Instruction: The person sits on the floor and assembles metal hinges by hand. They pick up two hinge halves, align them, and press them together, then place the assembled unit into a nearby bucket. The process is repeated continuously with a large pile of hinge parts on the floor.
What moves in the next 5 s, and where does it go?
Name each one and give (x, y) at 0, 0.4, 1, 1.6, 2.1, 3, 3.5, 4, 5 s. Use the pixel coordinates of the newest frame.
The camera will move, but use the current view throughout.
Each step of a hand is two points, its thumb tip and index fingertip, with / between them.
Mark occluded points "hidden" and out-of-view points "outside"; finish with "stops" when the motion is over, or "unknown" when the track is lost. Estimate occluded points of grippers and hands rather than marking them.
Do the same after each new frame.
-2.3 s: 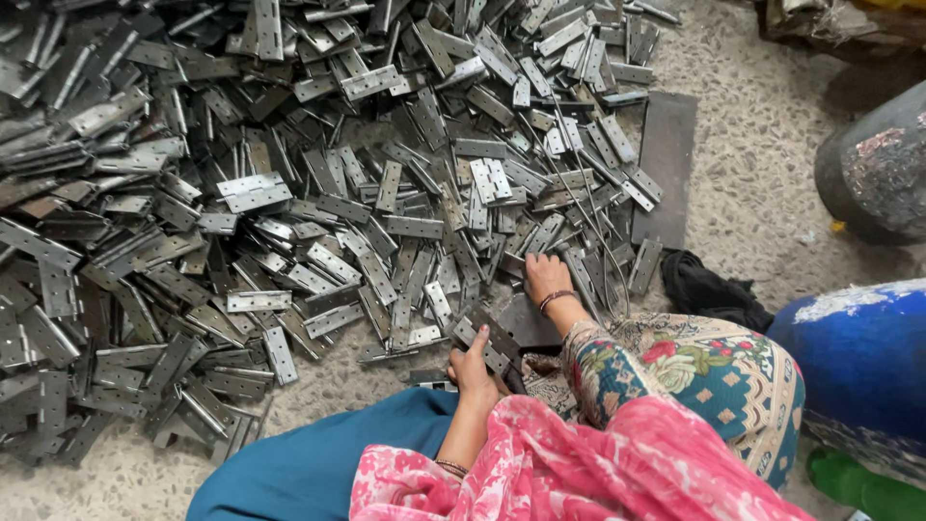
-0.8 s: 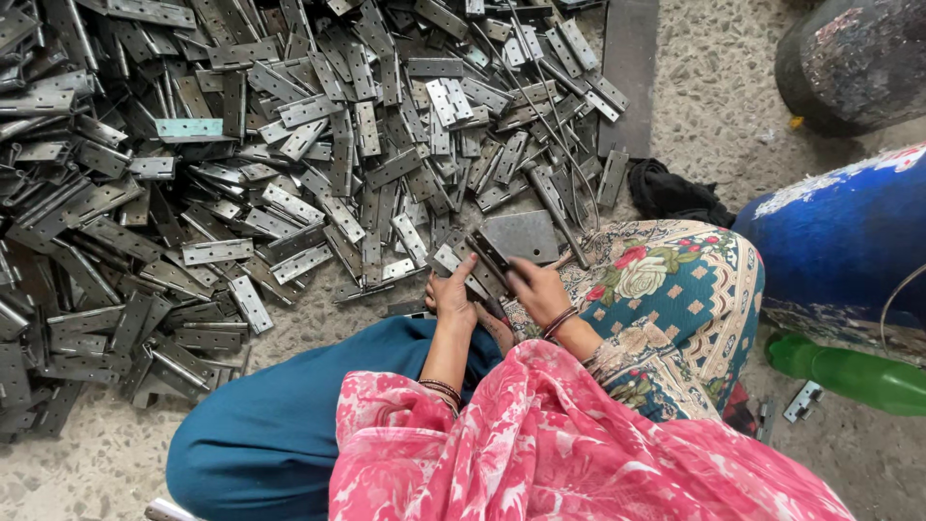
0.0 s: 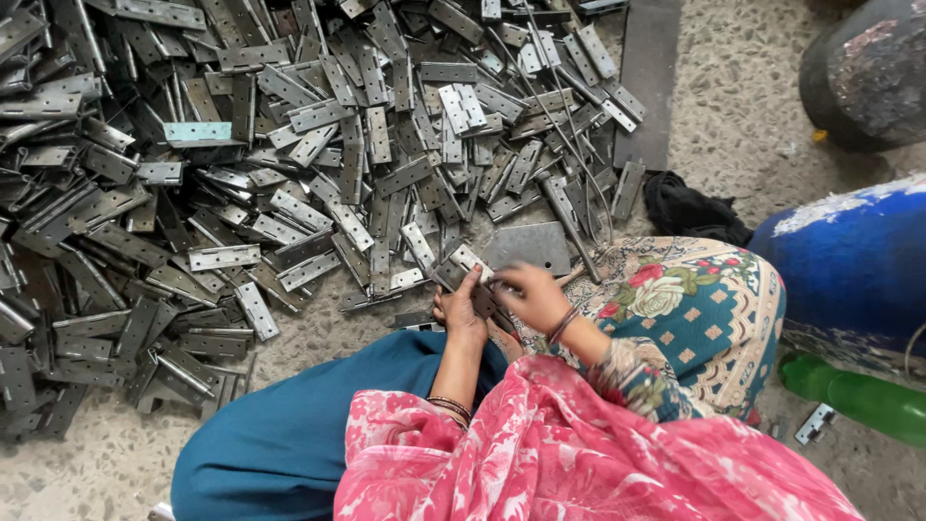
small metal hammer: (573, 233) (573, 233) (573, 233) (573, 233) (573, 233) (573, 233) (573, 233) (573, 233) (557, 218)
stack of metal hinges: (469, 279) (470, 284) (472, 286) (471, 286) (472, 287) (477, 289) (475, 291) (478, 277) (509, 256)
steel hinge: (512, 204) (503, 200) (505, 231) (529, 252) (522, 265) (515, 281) (513, 282) hidden hidden
left hand: (477, 270)/(450, 271) (475, 271)/(446, 276) (473, 270)/(453, 265) (470, 272)/(457, 268) (475, 275)/(458, 267) (486, 276)/(458, 268) (488, 281)/(452, 271) (443, 271)/(455, 271) (526, 266)/(515, 242)
right hand: (498, 293)/(489, 277) (515, 186)/(507, 174) (511, 242)/(510, 211) (537, 263)/(527, 258) (524, 287)/(520, 286) (529, 289)/(523, 275) (535, 285)/(525, 275) (497, 316)/(486, 286) (563, 233)/(567, 231)

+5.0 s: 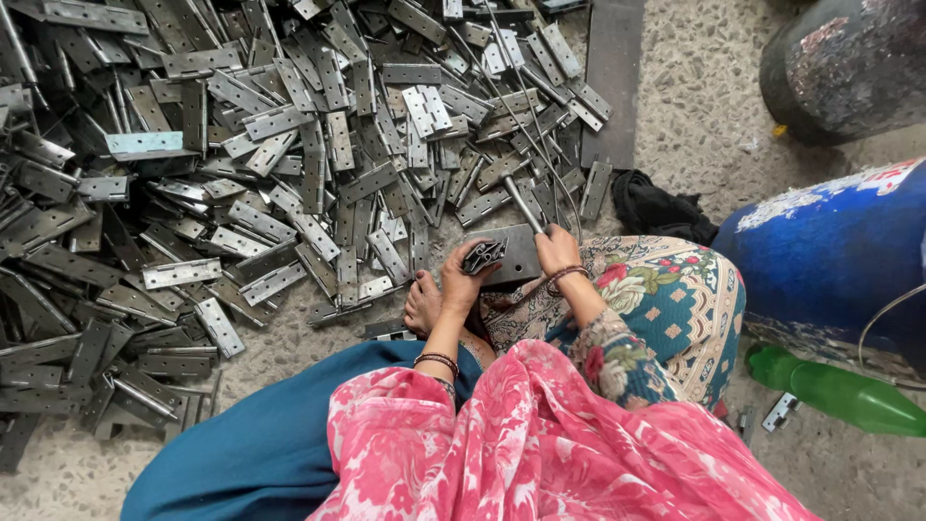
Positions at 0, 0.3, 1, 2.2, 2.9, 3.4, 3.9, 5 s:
small metal hammer: (530, 216) (562, 226) (495, 271) (515, 233) (508, 243) (500, 254) stops
stack of metal hinges: (482, 256) (483, 257) (478, 261) (457, 254) (553, 252) hidden hidden hidden
steel hinge: (389, 256) (389, 256) (389, 256) (389, 256) (389, 256) (389, 256) (393, 249) (472, 282)
left hand: (499, 265)/(487, 241) (498, 265)/(484, 240) (491, 265)/(475, 242) (470, 256)/(452, 246) (498, 249)/(500, 236) (477, 276)/(474, 264) (415, 256)/(384, 242) (464, 265)/(438, 243)
right hand: (535, 231)/(539, 228) (562, 276)/(556, 278) (501, 287)/(506, 283) (523, 260)/(527, 244) (587, 269)/(584, 243) outside (563, 232)/(550, 221) (487, 294)/(490, 299)

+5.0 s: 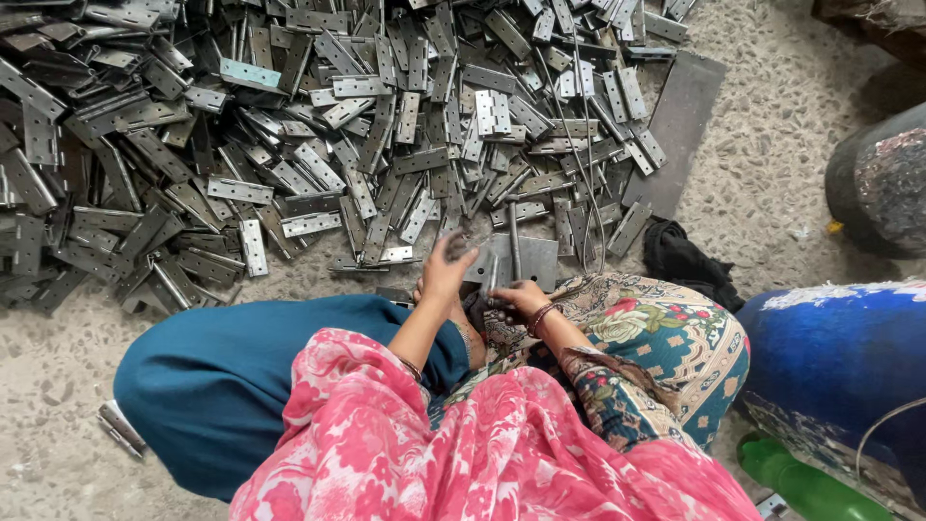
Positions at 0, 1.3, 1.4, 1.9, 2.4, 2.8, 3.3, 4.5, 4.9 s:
steel hinge: (483, 266) (480, 227) (480, 227) (480, 227) (480, 227) hidden hidden hidden hidden
steel hinge: hidden (412, 209) (408, 211) (487, 237) (480, 262) (490, 242) (484, 223) hidden hidden
steel hinge: hidden hidden hidden hidden hidden (375, 239) (391, 222) (482, 258) (483, 258)
left hand: (481, 252)/(464, 227) (413, 229)/(401, 209) (411, 227)/(400, 214) (486, 259)/(479, 249) (480, 269)/(460, 251) (459, 237)/(450, 224) (408, 240)/(377, 223) (482, 262)/(476, 240) (485, 261)/(479, 244)
right hand: (492, 289)/(493, 295) (513, 261)/(519, 232) (513, 261)/(514, 235) (490, 274)/(507, 243) (486, 284)/(486, 289) (502, 261)/(496, 262) (496, 274)/(487, 259) (485, 283)/(477, 278) (484, 282)/(481, 275)

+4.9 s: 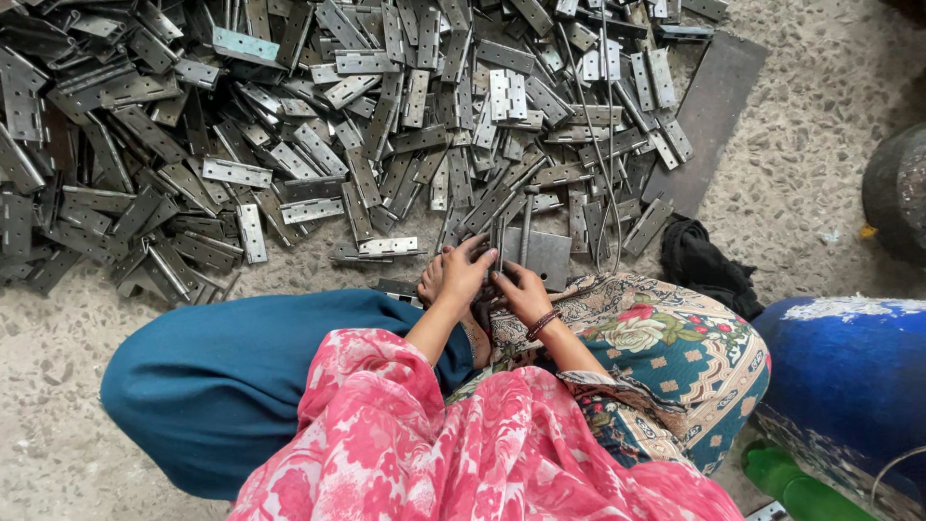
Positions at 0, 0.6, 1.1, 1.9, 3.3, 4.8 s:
small metal hammer: (525, 236) (542, 236) (626, 224) (600, 207) (552, 231) (552, 231)
steel hinge: (495, 249) (500, 237) (548, 201) (546, 208) (511, 254) hidden
shiny steel hinge: (389, 247) (389, 247) (389, 247) (389, 247) (389, 247) (505, 257)
left hand: (497, 252)/(491, 233) (509, 249)/(493, 226) (539, 216)/(556, 202) (534, 226)/(549, 219) (505, 258)/(502, 253) (512, 233)/(494, 224)
right hand: (495, 274)/(491, 266) (531, 266)/(546, 250) (613, 240)/(599, 229) (569, 253)/(562, 256) (524, 270)/(527, 254) (502, 271)/(521, 243)

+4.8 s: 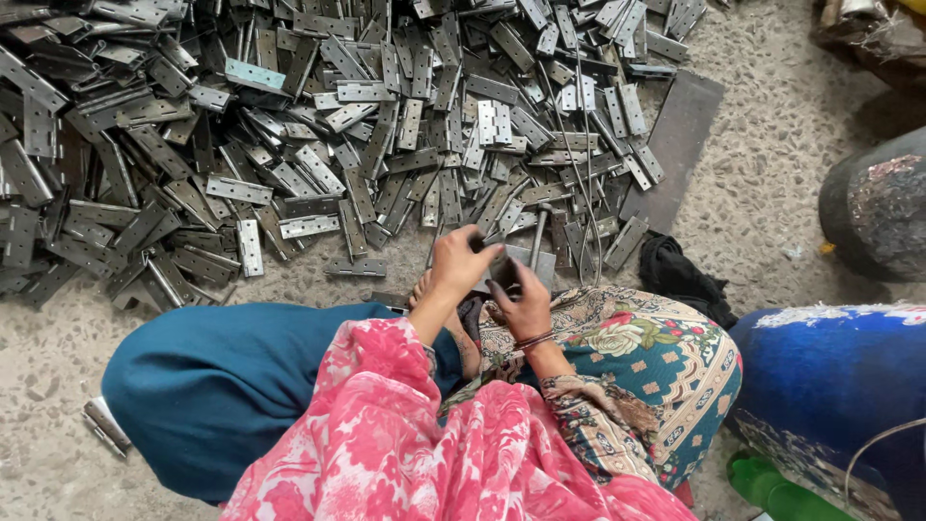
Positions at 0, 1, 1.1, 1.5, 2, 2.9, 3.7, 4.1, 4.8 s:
shiny steel hinge: (495, 260) (485, 267) (496, 261) (513, 185) (513, 185) (513, 185) hidden hidden hidden
steel hinge: (356, 268) (356, 268) (356, 268) (356, 268) (415, 236) (485, 269) (504, 214) stops
steel hinge: hidden hidden hidden hidden hidden hidden (423, 187) (482, 265) (481, 273)
left hand: (501, 245)/(484, 238) (468, 257)/(471, 247) (460, 258)/(456, 246) (390, 256)/(389, 246) (422, 243)/(420, 233) (479, 264)/(479, 257) (431, 205)/(417, 197) (474, 267)/(476, 250) (469, 262)/(468, 246)
right hand: (492, 283)/(509, 257) (496, 286)/(490, 286) (507, 280)/(497, 275) (489, 276)/(495, 249) (478, 286)/(482, 260) (498, 279)/(489, 291) (479, 287)/(478, 267) (484, 291)/(494, 257) (483, 293)/(480, 294)

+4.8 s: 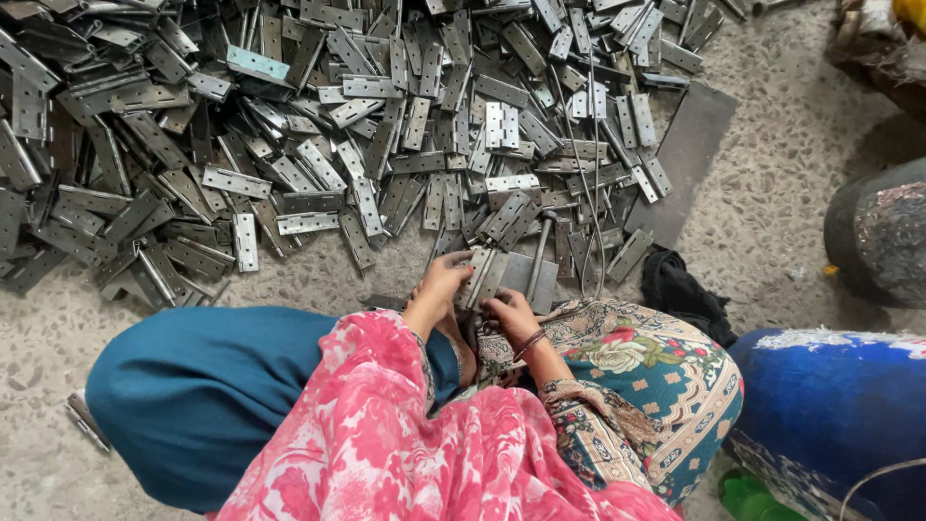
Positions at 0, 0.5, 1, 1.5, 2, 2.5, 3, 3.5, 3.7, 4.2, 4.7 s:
steel hinge: (483, 279) (510, 213) (510, 213) hidden hidden hidden hidden hidden hidden hidden hidden
steel hinge: hidden (384, 145) (477, 242) (487, 288) (484, 276) (485, 285) (501, 270) (511, 224) (511, 224) hidden hidden
steel hinge: hidden hidden hidden (364, 210) (364, 210) (364, 210) (364, 210) (361, 206) (368, 203) (479, 260) (475, 282)
left hand: (471, 266)/(471, 250) (396, 166)/(373, 143) (474, 243)/(468, 234) (481, 273)/(469, 258) (477, 275)/(470, 265) (476, 272)/(463, 261) (458, 252)/(453, 244) (378, 210)/(344, 189) (397, 213)/(358, 196) (490, 278)/(485, 232) (477, 280)/(467, 264)
right hand: (485, 299)/(481, 299) (484, 290)/(485, 267) (485, 279)/(504, 251) (488, 303)/(486, 307) (480, 298)/(494, 285) (483, 299)/(479, 303) (512, 280)/(513, 276) (478, 294)/(476, 274) (474, 295)/(472, 276) (485, 301)/(488, 277) (478, 306)/(474, 307)

